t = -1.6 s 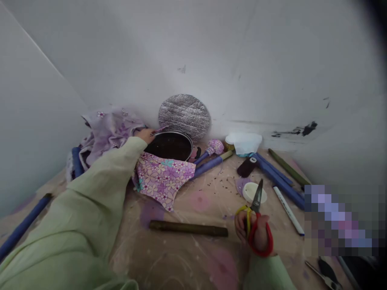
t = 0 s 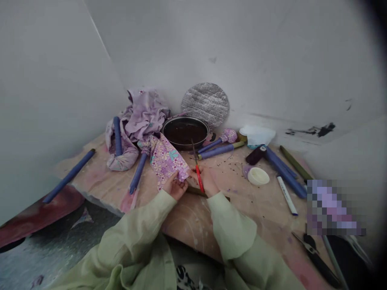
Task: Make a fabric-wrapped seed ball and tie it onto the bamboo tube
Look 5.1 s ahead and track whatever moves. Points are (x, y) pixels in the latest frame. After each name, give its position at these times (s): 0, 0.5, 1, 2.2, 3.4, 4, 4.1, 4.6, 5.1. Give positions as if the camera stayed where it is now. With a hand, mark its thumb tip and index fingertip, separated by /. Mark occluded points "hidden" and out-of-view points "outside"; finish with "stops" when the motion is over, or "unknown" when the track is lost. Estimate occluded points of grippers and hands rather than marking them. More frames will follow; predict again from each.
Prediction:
red and yellow scissors: (198, 169) (246, 195) (241, 196) (199, 165) (191, 145) (190, 146) (190, 147) (192, 144) (198, 144)
bare olive-brown bamboo tube: (201, 193) (201, 193) (207, 191) (199, 172) (189, 168) stops
pink floral fabric: (168, 161) (170, 163) (169, 162) (165, 152) (162, 144) (161, 151) (159, 142) stops
left hand: (179, 172)/(181, 174) (181, 173)/(176, 173) (182, 173)/(176, 172) (180, 158)/(176, 158) (177, 149)/(175, 152) (169, 140)/(170, 142) (182, 144)/(182, 138) (179, 149)/(179, 140) (181, 147)/(181, 149)
right hand: (186, 169)/(189, 174) (234, 198)/(232, 199) (231, 198)/(231, 192) (185, 167)/(189, 164) (174, 151)/(177, 145) (174, 155)/(176, 148) (174, 155)/(176, 148) (176, 158)/(176, 145) (179, 153)/(189, 147)

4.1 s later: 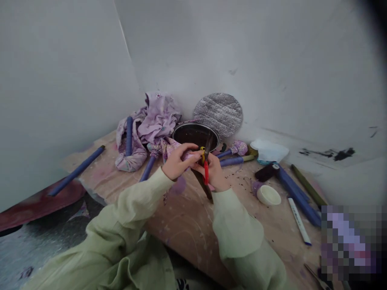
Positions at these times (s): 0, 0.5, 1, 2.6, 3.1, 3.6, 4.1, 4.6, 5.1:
red and yellow scissors: (206, 159) (209, 155) (213, 156) (217, 155) (218, 156) (219, 155) (218, 155) (226, 155) (217, 171)
bare olive-brown bamboo tube: (202, 180) (202, 181) (201, 181) (198, 179) (197, 178) (197, 178) (197, 178) (197, 180) (216, 196)
pink floral fabric: (178, 151) (177, 153) (177, 152) (177, 152) (176, 151) (176, 151) (175, 151) (176, 152) (184, 157)
left hand: (199, 155)/(198, 148) (195, 158)/(194, 150) (196, 157)/(195, 159) (197, 157)/(194, 158) (189, 153)/(191, 163) (197, 157)/(195, 160) (197, 159)/(194, 159) (194, 157)/(189, 158) (193, 173)/(192, 149)
right hand: (189, 165)/(191, 157) (191, 168)/(192, 154) (194, 162)/(203, 157) (203, 153)/(206, 157) (203, 154)/(206, 157) (204, 152)/(208, 157) (204, 152)/(207, 156) (205, 155)/(213, 159) (204, 180)/(214, 178)

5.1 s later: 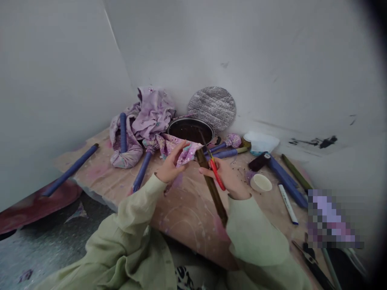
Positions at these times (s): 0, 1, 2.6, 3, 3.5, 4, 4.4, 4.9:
red and yellow scissors: (212, 161) (226, 182) (219, 190) (236, 182) (195, 153) (189, 156) (187, 158) (190, 161)
bare olive-brown bamboo tube: (212, 185) (242, 216) (236, 217) (235, 215) (192, 179) (185, 175) (184, 174) (183, 172)
pink floral fabric: (180, 150) (172, 172) (177, 170) (192, 148) (193, 137) (183, 142) (191, 144) (184, 142)
left hand: (190, 165)/(187, 141) (202, 221)/(203, 216) (165, 182)/(165, 187) (189, 142)/(188, 145) (189, 133)/(187, 140) (184, 146)/(177, 151) (192, 133)/(191, 138) (192, 141)/(191, 139)
right hand: (200, 171)/(210, 168) (227, 185)/(228, 186) (221, 195)/(221, 194) (221, 189)/(226, 184) (185, 160)/(191, 157) (179, 161)/(186, 159) (179, 163)/(187, 160) (177, 161)/(185, 157)

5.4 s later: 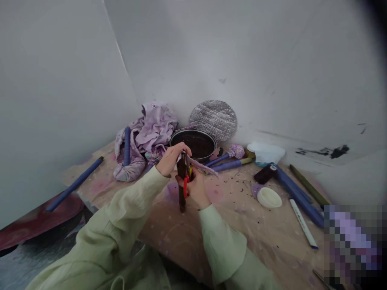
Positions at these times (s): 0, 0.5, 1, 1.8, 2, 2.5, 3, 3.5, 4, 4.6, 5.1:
red and yellow scissors: (187, 173) (185, 173) (186, 174) (185, 172) (185, 173) (183, 175) (184, 177) (211, 176) (199, 150) (197, 159) (193, 164)
pink floral fabric: (189, 160) (186, 160) (180, 158) (184, 158) (181, 157) (185, 161) (182, 159) (180, 157) (181, 158) (178, 159) (175, 161)
left hand: (186, 144)/(190, 157) (181, 151)/(187, 159) (182, 153)/(187, 151) (177, 160)/(180, 157) (176, 160)/(179, 163) (181, 152)/(168, 160) (182, 151)/(186, 155) (186, 155)/(185, 149) (187, 160)/(185, 147) (173, 152)/(180, 145) (169, 155)/(178, 155)
right hand: (176, 177)/(183, 174) (174, 179)/(180, 174) (174, 181)/(180, 174) (175, 178)/(181, 175) (175, 178)/(181, 175) (173, 180)/(180, 177) (172, 180)/(180, 176) (198, 170)/(197, 174) (185, 153)/(187, 155) (182, 159)/(181, 160) (178, 161)/(179, 163)

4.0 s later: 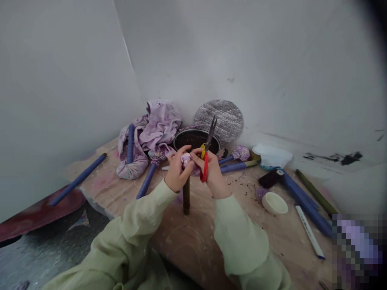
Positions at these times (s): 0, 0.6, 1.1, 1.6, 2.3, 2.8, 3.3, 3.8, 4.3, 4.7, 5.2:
red and yellow scissors: (206, 151) (203, 161) (199, 166) (197, 168) (207, 162) (201, 196) (192, 213) (209, 210) (185, 273) (169, 264) (162, 248)
bare olive-brown bamboo tube: (186, 189) (184, 187) (183, 189) (182, 189) (178, 189) (164, 213) (160, 230) (158, 234) (156, 239) (154, 243) (154, 243)
pink floral fabric: (186, 160) (183, 160) (181, 162) (178, 162) (189, 159) (183, 170) (184, 178) (179, 187) (176, 190) stops
left hand: (192, 162)/(191, 148) (178, 153)/(186, 146) (174, 156)/(184, 156) (172, 157)/(179, 156) (180, 170)/(175, 157) (179, 187)/(177, 181) (188, 193)/(183, 196) (178, 204)/(170, 214) (166, 208)/(162, 214) (161, 209)/(158, 210) (162, 213)/(161, 210)
right hand: (191, 154)/(192, 156) (188, 160)/(186, 161) (184, 162)/(184, 164) (181, 168)/(182, 166) (206, 166)/(201, 158) (203, 187)/(197, 184) (196, 202)/(192, 205) (199, 215)/(201, 218) (191, 262)/outside (175, 252)/(157, 284) (164, 236)/(148, 263)

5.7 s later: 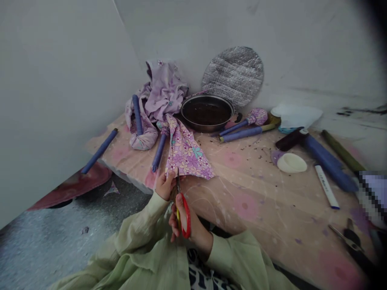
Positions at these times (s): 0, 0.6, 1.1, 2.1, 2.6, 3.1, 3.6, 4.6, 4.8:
red and yellow scissors: (180, 200) (180, 196) (180, 195) (183, 188) (184, 187) (184, 185) (183, 185) (183, 183) (184, 181)
left hand: (177, 172)/(176, 171) (177, 171)/(175, 172) (177, 171)/(176, 172) (180, 171)/(179, 173) (180, 171)/(179, 174) (177, 159)/(173, 164) stops
right hand: (180, 192)/(170, 209) (186, 186)/(169, 208) (184, 185)/(173, 207) (184, 178)/(175, 200) (188, 174)/(175, 197) (186, 174)/(177, 198) (188, 174)/(177, 198) (187, 172)/(181, 196) (188, 170)/(181, 194)

